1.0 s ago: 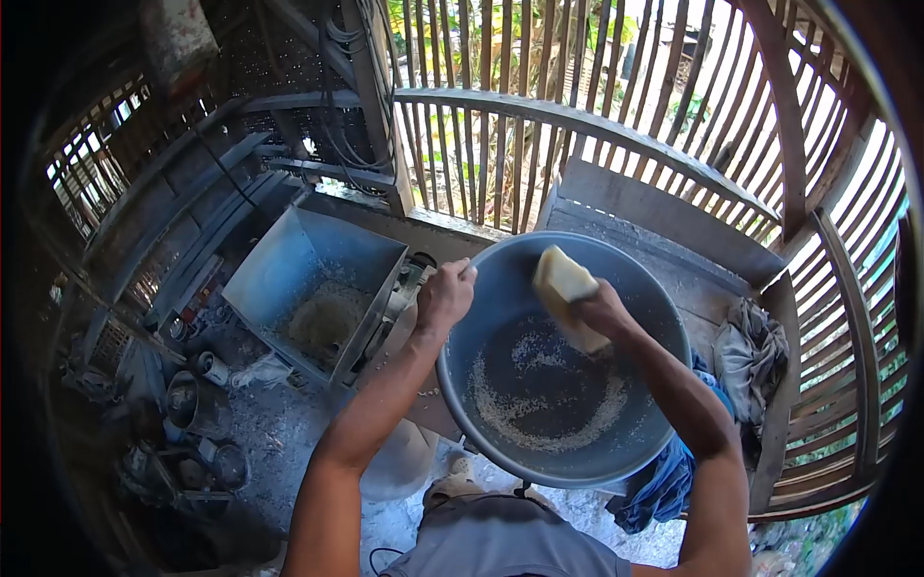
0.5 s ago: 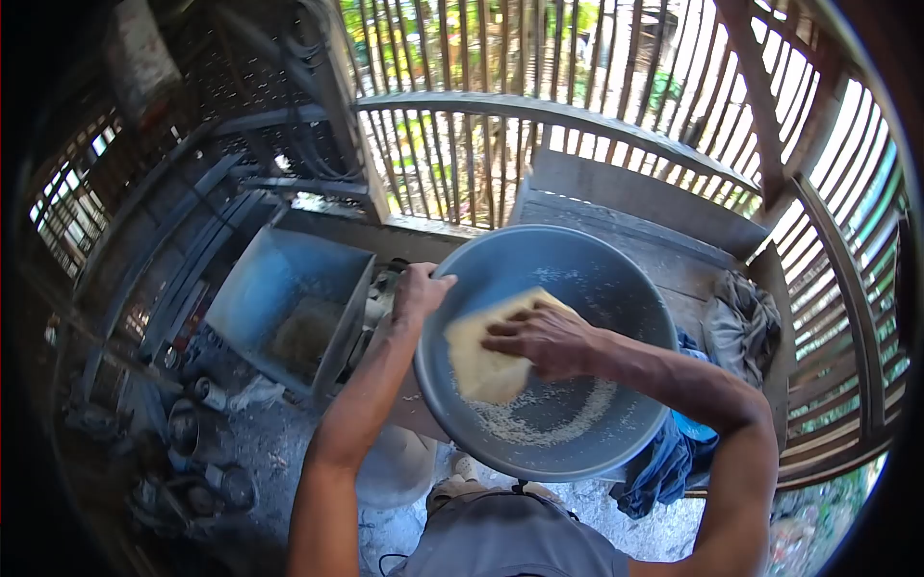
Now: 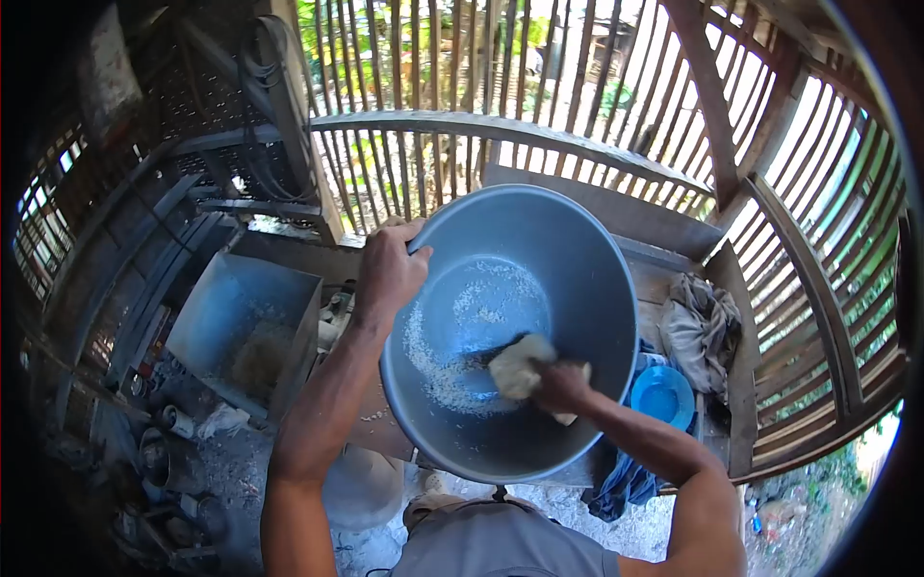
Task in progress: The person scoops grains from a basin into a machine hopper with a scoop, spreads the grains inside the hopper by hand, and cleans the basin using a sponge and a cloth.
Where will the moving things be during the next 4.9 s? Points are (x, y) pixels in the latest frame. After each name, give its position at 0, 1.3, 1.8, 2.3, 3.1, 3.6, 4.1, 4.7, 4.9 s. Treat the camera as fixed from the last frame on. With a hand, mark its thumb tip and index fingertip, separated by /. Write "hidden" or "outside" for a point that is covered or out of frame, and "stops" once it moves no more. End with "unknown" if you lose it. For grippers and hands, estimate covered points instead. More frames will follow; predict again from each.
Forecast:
large gray-blue plastic basin: (508, 332) (519, 345) (523, 343) (521, 338) (410, 273) (103, 305) (46, 326) stops
yellow sponge: (531, 372) (524, 327) (493, 400) (530, 377) (673, 285) (444, 317) (143, 340) (191, 280) (159, 326)
left hand: (422, 250)/(421, 224) (437, 255)/(431, 225) (432, 263)/(425, 234) (425, 276)/(417, 245) (243, 283)/(229, 265) (85, 464)/(92, 485) unknown
right hand: (540, 385)/(533, 356) (524, 350)/(523, 310) (498, 409)/(470, 397) (545, 386)/(535, 354) (678, 328)/(668, 305) (463, 364)/(476, 308) (174, 288)/(136, 281) (239, 258)/(195, 235) (212, 309)/(166, 279)

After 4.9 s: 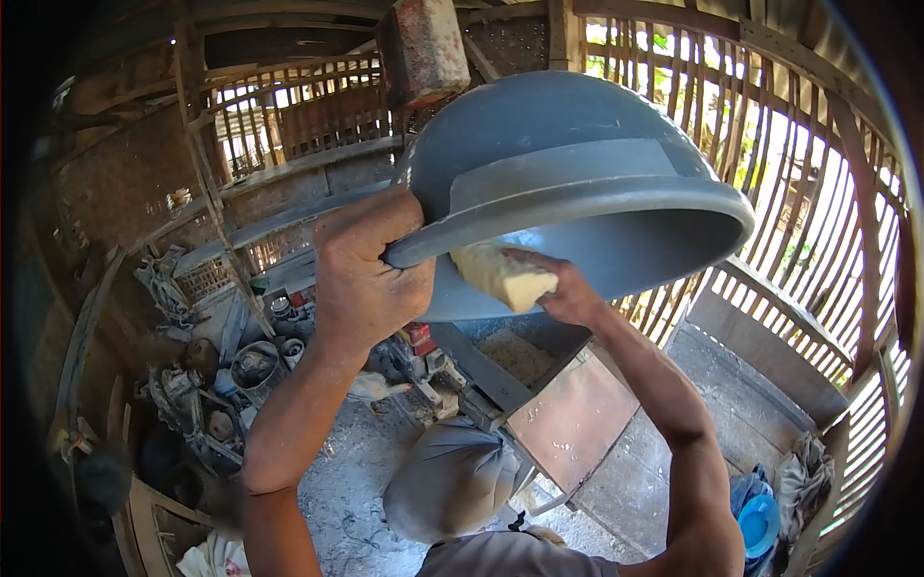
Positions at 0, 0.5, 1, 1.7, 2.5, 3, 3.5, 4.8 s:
large gray-blue plastic basin: (566, 196) (550, 202) (577, 203) (699, 228) (746, 386) (770, 399) (749, 422) (755, 416)
yellow sponge: (505, 276) (503, 320) (488, 264) (696, 397) (790, 496) (811, 489) stops
small bright blue plastic bowl: (756, 525) (756, 525) (756, 525) (756, 525) (806, 482) (819, 471) stops
dark blue cloth: (748, 492) (748, 492) (748, 492) (748, 492) (748, 492) (796, 465) (670, 465) (670, 423)
left hand: (424, 224)/(398, 253) (400, 228)/(379, 253) (415, 223)/(400, 243) (579, 216)/(564, 184) (684, 405)/(688, 393) (722, 390)/(725, 385) (693, 408)/(696, 402) (711, 403)/(689, 413)
right hand: (530, 293)/(507, 246) (542, 328)/(506, 300) (507, 296)/(491, 249) (690, 423)/(725, 402) (774, 516)/(793, 519) (791, 455)/(803, 436) (656, 459)/(681, 442) (662, 417)/(652, 405)

